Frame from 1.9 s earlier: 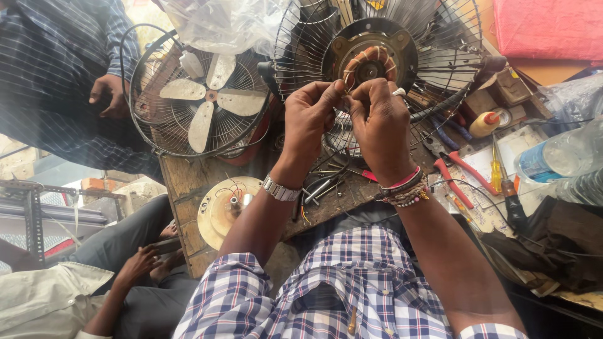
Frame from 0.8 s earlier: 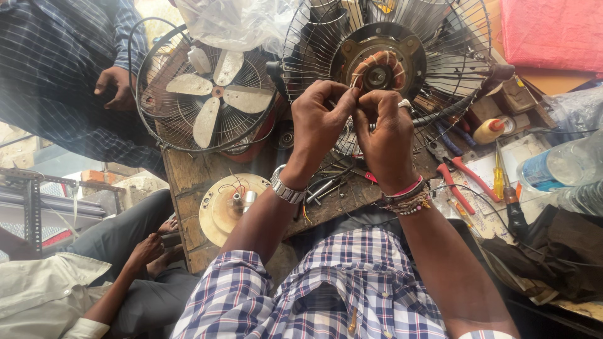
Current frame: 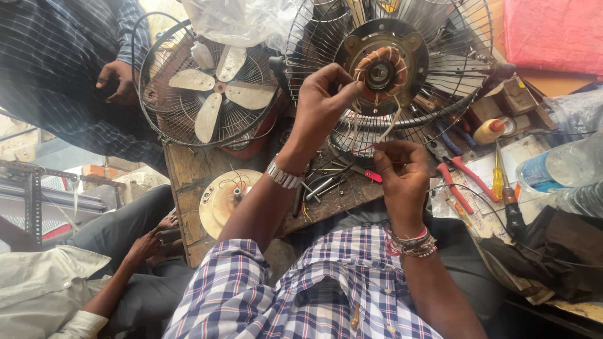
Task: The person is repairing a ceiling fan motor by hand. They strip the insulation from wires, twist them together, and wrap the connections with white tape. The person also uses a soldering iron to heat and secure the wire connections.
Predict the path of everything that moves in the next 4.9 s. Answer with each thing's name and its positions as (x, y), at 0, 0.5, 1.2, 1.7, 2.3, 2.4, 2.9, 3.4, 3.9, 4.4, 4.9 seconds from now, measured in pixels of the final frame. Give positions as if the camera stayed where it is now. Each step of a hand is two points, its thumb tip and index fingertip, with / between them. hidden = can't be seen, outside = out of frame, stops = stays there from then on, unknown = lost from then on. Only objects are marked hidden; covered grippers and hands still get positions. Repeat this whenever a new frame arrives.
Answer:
white-sleeved motor lead wires: (357, 113) (354, 133) (380, 141) (410, 138) (441, 138) (447, 138) (467, 138) (468, 125) (463, 132) (478, 130) (494, 126)
left hand: (361, 84)/(354, 90) (352, 151)/(354, 147) (380, 141)/(380, 141) (400, 141)/(397, 138) (432, 142)/(429, 138) (437, 140)/(434, 138) (457, 140)/(457, 135) (460, 131)/(457, 128) (453, 131)/(449, 130) (470, 128)/(468, 127) (479, 126)/(473, 125)
right hand: (377, 153)/(390, 145) (349, 181)/(351, 166) (369, 185)/(369, 177) (426, 123)/(427, 114) (448, 131)/(448, 125) (452, 130)/(453, 127) (469, 131)/(466, 125) (474, 120)/(472, 116) (464, 122)/(463, 118) (483, 119)/(478, 117) (506, 116)/(503, 113)

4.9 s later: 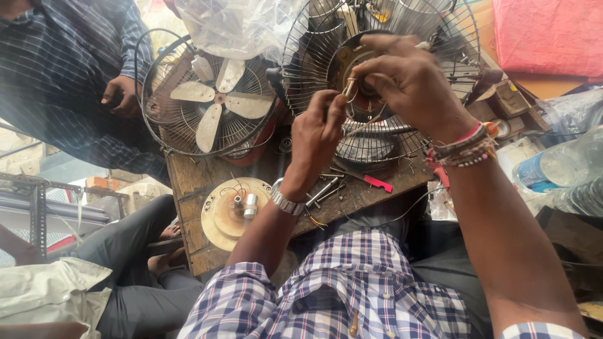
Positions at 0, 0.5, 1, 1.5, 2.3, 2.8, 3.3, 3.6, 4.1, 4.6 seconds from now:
white-sleeved motor lead wires: (346, 95) (350, 60) (413, 46) (463, 47) (459, 50) (489, 47) (489, 47) (489, 47) (503, 36) (509, 35)
short white insulation sleeve: hidden hidden hidden hidden hidden (443, 55) (498, 139) (510, 115) (542, 89) (542, 89)
white binding string: hidden hidden hidden (454, 65) (453, 45) (480, 32) (535, 27) (535, 27) (532, 11) (538, 8)
left hand: (344, 101)/(343, 100) (344, 66)/(341, 39) (397, 37)/(384, 33) (449, 31)/(436, 29) (430, 59)/(426, 47) (389, 58)/(385, 47) (466, 150)/(467, 146) (475, 92)/(477, 88) (487, 33)/(488, 24) (493, 51)/(491, 50)
right hand: (368, 78)/(359, 71) (405, 84)/(406, 79) (450, 107)/(451, 100) (478, 117)/(479, 108) (472, 120)/(472, 110) (465, 124)/(465, 116) (470, 166)/(466, 156) (487, 128)/(485, 125) (517, 111)/(519, 104) (518, 37)/(520, 21)

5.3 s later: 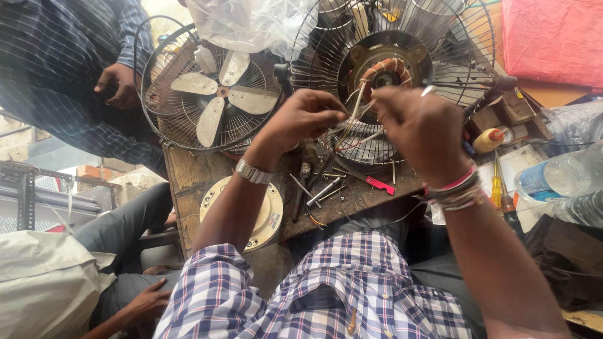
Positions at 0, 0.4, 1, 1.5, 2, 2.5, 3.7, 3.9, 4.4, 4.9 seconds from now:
white-sleeved motor lead wires: (356, 107) (354, 110) (351, 106) (355, 106) (354, 110) (354, 110) (353, 110) (350, 113) stops
white binding string: (360, 98) (393, 46) (406, 68) (406, 65) (348, 89) (347, 92) (351, 110) (348, 111) (344, 119) (344, 115)
left hand: (342, 116)/(345, 116) (325, 96)/(327, 96) (345, 109)/(334, 102) (345, 112)/(334, 107) (338, 100)/(330, 99) (335, 101)/(334, 95) (349, 111)/(347, 107) (345, 112)/(342, 110) (342, 115)/(338, 112) (340, 118)/(340, 113)
right hand: (376, 99)/(376, 93) outside (431, 87)/(447, 81) (388, 109)/(392, 102) (386, 112)/(389, 106) (376, 111)/(381, 102) (357, 112)/(361, 106) (354, 113)/(357, 106) (351, 118)/(355, 111) (351, 118)/(354, 112)

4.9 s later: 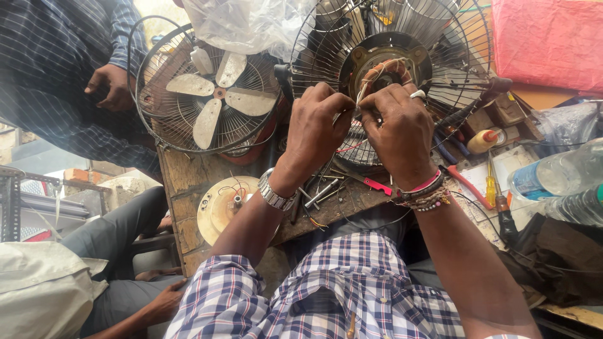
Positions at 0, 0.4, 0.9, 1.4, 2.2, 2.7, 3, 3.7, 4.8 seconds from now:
right hand: (363, 111)/(367, 104) (359, 111)/(363, 103) (362, 112)/(366, 106) (360, 114)/(364, 105) (358, 114)/(361, 109) (358, 114)/(361, 105) (359, 114)/(363, 108) outside (364, 109)/(366, 102)

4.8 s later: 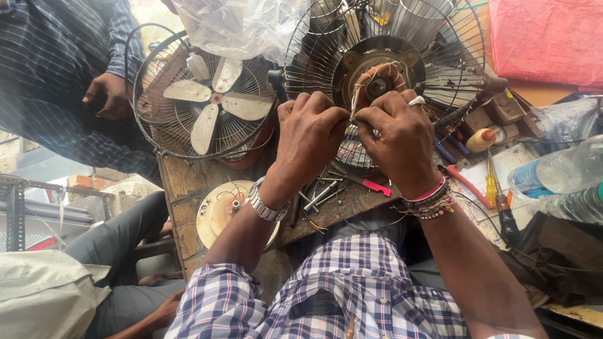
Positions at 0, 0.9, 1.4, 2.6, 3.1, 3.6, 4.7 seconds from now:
left hand: (349, 123)/(346, 118) (347, 121)/(344, 119) (348, 123)/(343, 120) (348, 126)/(346, 120) (350, 124)/(347, 122) (352, 128)/(347, 127) (354, 137)/(350, 136)

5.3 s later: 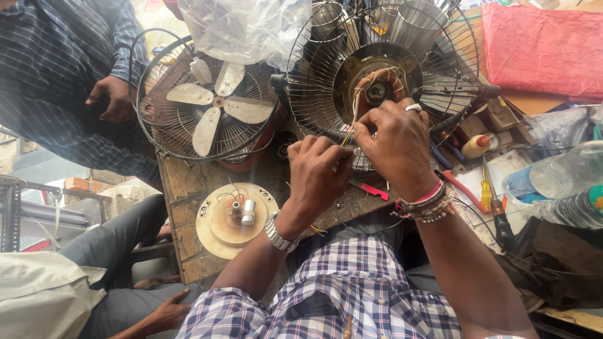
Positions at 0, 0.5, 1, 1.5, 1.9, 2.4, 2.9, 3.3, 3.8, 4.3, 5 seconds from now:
pink-handled blade: (365, 186) (365, 186) (365, 186) (365, 186) (365, 186) (368, 184) (396, 165) (361, 131) (348, 138) (348, 140) (352, 133)
left hand: (352, 156)/(347, 154) (293, 147)/(288, 145) (323, 135)/(320, 120) (352, 121)/(352, 111) (335, 128)/(332, 126) (332, 126)/(318, 110) (338, 128)/(335, 124) (331, 120)/(332, 119) (331, 121)/(332, 120) (329, 123)/(332, 122) (329, 127)/(332, 125)
right hand: (353, 127)/(364, 127) (358, 135)/(368, 137) (365, 135)/(374, 138) (403, 149)/(407, 147) (406, 172)/(408, 169) (369, 178)/(369, 167) (405, 174)/(411, 161) (369, 137)/(371, 122) (362, 145)/(362, 130) (363, 146)/(363, 132) (366, 145)/(369, 129)

